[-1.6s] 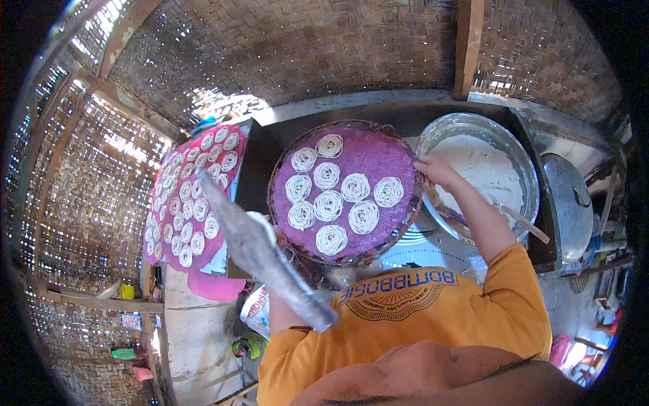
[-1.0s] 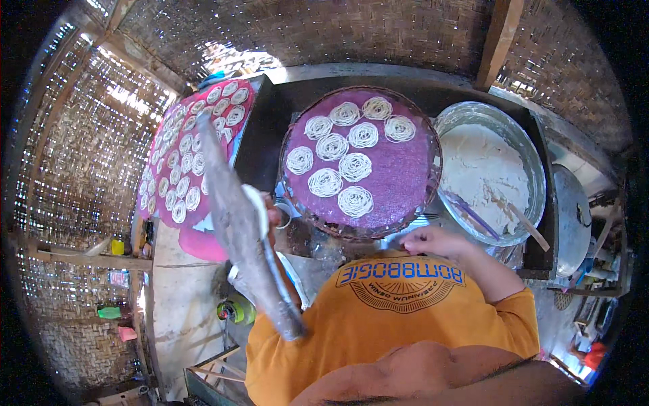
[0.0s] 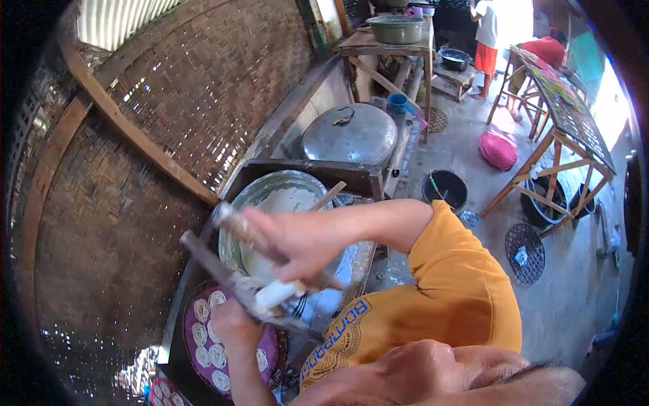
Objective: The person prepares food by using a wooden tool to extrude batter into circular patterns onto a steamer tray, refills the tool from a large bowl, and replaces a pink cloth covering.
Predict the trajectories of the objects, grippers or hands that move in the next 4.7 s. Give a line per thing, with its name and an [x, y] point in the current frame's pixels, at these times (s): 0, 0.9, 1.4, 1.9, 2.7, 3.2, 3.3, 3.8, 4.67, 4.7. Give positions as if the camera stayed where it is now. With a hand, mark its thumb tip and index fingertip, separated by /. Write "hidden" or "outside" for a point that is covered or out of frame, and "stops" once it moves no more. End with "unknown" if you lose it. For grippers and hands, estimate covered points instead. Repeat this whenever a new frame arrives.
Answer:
dough press barrel with flat handles: [246, 295] [180, 373] [202, 391] [206, 378] [210, 379] [213, 319] [223, 290] [240, 263] [243, 262] [237, 265]
wooden press plunger: [282, 259] [224, 319] [239, 337] [246, 328] [244, 334] [248, 314] [258, 299] [264, 300] [276, 301] [274, 303]
wooden batter spatula: [327, 198] [327, 198] [308, 211] [325, 209] [308, 237] [245, 227] [231, 231] [213, 233] [203, 244] [200, 250]
left hand: [256, 305]/[239, 302] [204, 369]/[177, 354] [220, 381]/[197, 373] [223, 379]/[200, 370] [231, 370]/[206, 359] [216, 311]/[210, 302] [234, 286]/[219, 276] [246, 258]/[233, 252] [241, 260]/[232, 258] [237, 263]/[228, 261]
right hand: [278, 266]/[251, 225] [295, 234]/[288, 220] [318, 199]/[318, 195] [329, 199]/[332, 198] [316, 234]/[315, 232] [277, 217]/[277, 218] [270, 215]/[271, 219] [241, 237]/[229, 236] [247, 229]/[242, 227] [249, 220]/[241, 215]

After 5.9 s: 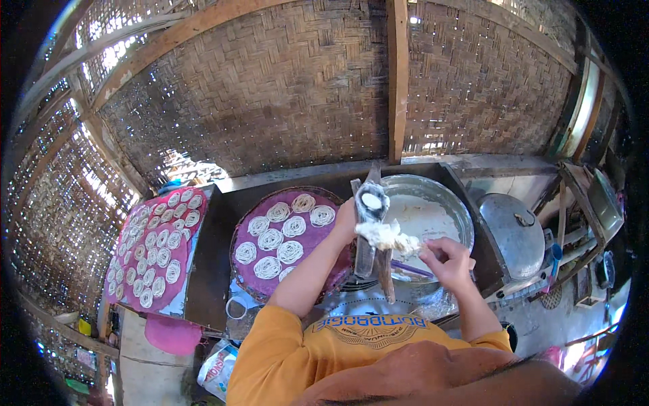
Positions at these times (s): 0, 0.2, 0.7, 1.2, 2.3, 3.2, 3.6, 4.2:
dough press barrel with flat handles: [371, 205] [379, 207] [302, 187] [306, 243] [346, 239] [346, 236] [334, 245] [326, 218]
wooden press plunger: [385, 262] [384, 257] [354, 234] [386, 224] [413, 223] [359, 221] [361, 215] [339, 199]
wooden batter spatula: [416, 247] [433, 208] [444, 263] stops
left hand: [369, 201]/[374, 197] [376, 194]/[387, 193] [315, 203]/[319, 189] [325, 247]/[327, 212] [357, 248]/[356, 223] [358, 253]/[352, 234] [282, 201]/[309, 142] [256, 165]/[278, 165]
right hand: [425, 252]/[432, 242] [440, 225]/[447, 220] [442, 248]/[427, 229] [417, 225]/[371, 229] [410, 239]/[423, 192] [368, 266]/[367, 209] [413, 249]/[372, 255] [373, 217]/[365, 227]

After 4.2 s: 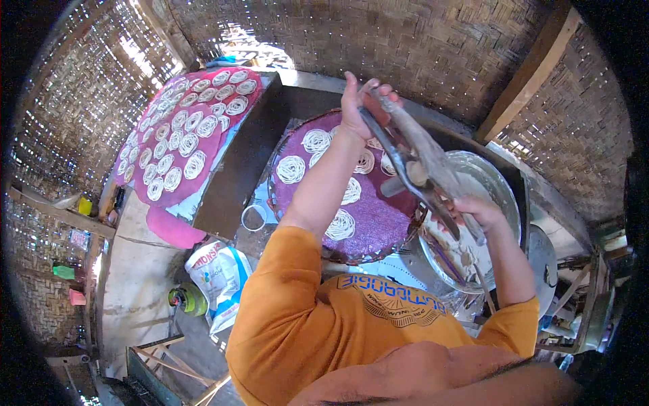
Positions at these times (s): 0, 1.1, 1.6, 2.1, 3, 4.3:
dough press barrel with flat handles: [406, 177] [387, 164] [407, 187] [414, 177] [400, 202] [375, 210]
wooden press plunger: [430, 162] [414, 150] [429, 181] [435, 171] [427, 191] [399, 204]
left hand: [343, 73]/[372, 85] [296, 65]/[320, 85] [358, 94]/[387, 106] [399, 166]/[406, 174] [315, 87]/[370, 78] [274, 97]/[324, 78]
right hand: [456, 205]/[437, 205] [452, 217]/[443, 191] [460, 244]/[452, 214] [455, 232]/[450, 209] [456, 248]/[436, 235] [429, 257]/[432, 232]

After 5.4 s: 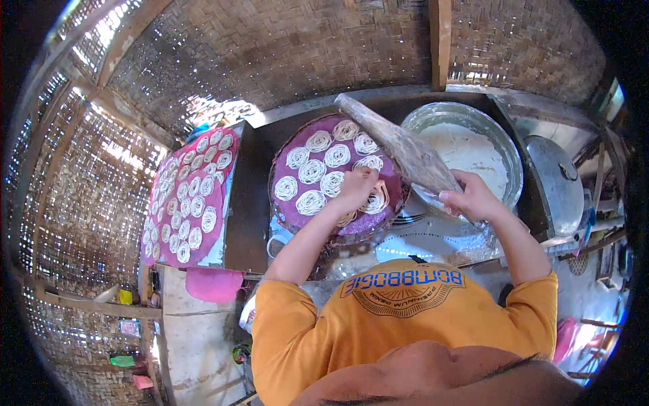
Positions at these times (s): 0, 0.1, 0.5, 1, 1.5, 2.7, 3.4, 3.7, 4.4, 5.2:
dough press barrel with flat handles: [402, 171] [408, 171] [442, 240] [406, 249] stops
wooden press plunger: [414, 155] [424, 155] [454, 235] [416, 241] stops
round pink mat: [336, 173] [336, 173] [341, 176] [334, 175] [337, 179] [307, 152] [168, 213] [164, 217] stops
round pink mat: [214, 285] [214, 285] [214, 285] [214, 285] [214, 285] [214, 285] [214, 285] [214, 285] [206, 284] [229, 210]
left hand: [380, 180]/[376, 176] [382, 192]/[378, 178] [299, 170]/[285, 155] [271, 171]/[266, 172] [278, 167]/[274, 170] [244, 129]/[241, 124] [131, 228]/[123, 231] [169, 288]/[169, 292] [213, 304]/[213, 307] [196, 229]/[181, 206]
right hand: [442, 197]/[440, 185] [448, 198]/[446, 187] [481, 273]/[477, 241] [433, 259]/[434, 239] [400, 183]/[407, 181] [368, 127]/[362, 110] [183, 180]/[177, 173] [190, 175]/[184, 166] [220, 190]/[210, 181] [284, 139]/[272, 119]

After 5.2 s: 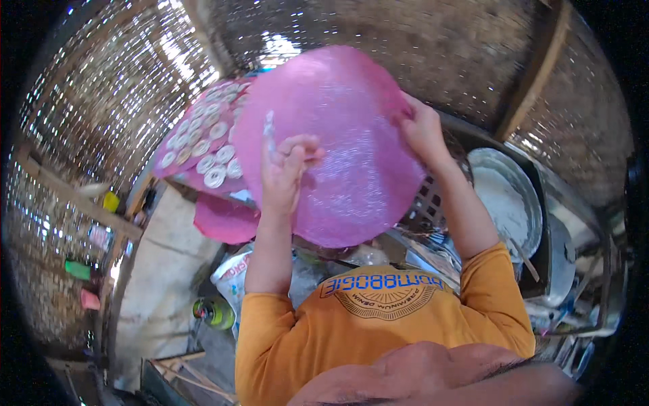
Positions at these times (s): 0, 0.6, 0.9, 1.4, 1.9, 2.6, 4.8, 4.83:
dough press barrel with flat handles: [421, 259] [421, 259] [421, 259] [421, 259] [474, 278] [444, 185] [456, 184] [456, 184]
wooden press plunger: [430, 252] [430, 252] [430, 252] [430, 252] [479, 277] [463, 180] stops
round pink mat: [333, 147] [399, 168] [400, 171] [407, 171] [401, 162] stops
round woven bamboo steamer tray: [431, 198] [431, 198] [431, 198] [403, 179] [402, 168] stops
left hand: [301, 147]/[279, 118] [317, 173]/[304, 161] [329, 172]/[316, 162] [354, 186]/[327, 163] [362, 148]/[341, 122] [404, 93]/[436, 92] [444, 183]/[445, 192] [441, 182]/[442, 192]
right hand: [403, 115]/[400, 93] [454, 176]/[460, 159] [455, 183]/[465, 168] [448, 290]/[459, 270] [467, 309]/[471, 296] [486, 202]/[466, 220] [482, 219]/[483, 225] [482, 217]/[483, 224]

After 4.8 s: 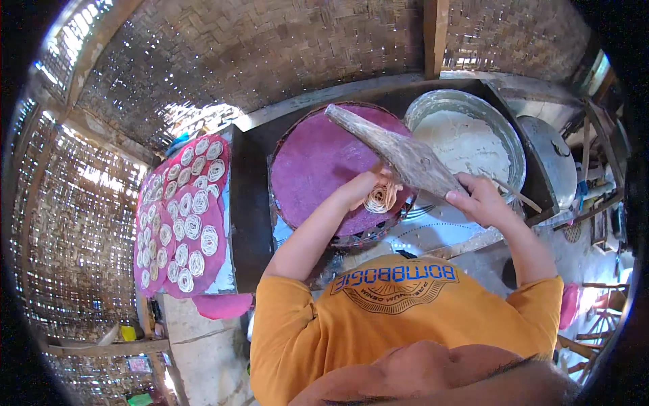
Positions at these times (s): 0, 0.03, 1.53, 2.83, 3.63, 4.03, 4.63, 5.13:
dough press barrel with flat handles: [401, 176] [400, 176] [431, 167] [319, 250] [443, 164] [420, 157] [447, 154] [444, 150]
wooden press plunger: [413, 160] [412, 160] [565, 138] [407, 204] [437, 111] [435, 170] [440, 182] [437, 182]
wooden batter spatula: [515, 195] [515, 195] [515, 195] [490, 183] [516, 116] [527, 120] [528, 127] [528, 116]
left hand: [392, 168]/[399, 173] [388, 168]/[396, 173] [458, 179]/[452, 137] [380, 232]/[354, 202] [445, 157]/[435, 137] [425, 143]/[417, 133] [443, 145]/[433, 135] [439, 146]/[430, 136]
right hand: [449, 196]/[454, 196] [448, 195]/[454, 195] [589, 146]/[595, 141] [492, 187]/[487, 183] [512, 127]/[503, 111] [529, 123]/[527, 115] [501, 138]/[501, 131] [533, 121]/[537, 110]

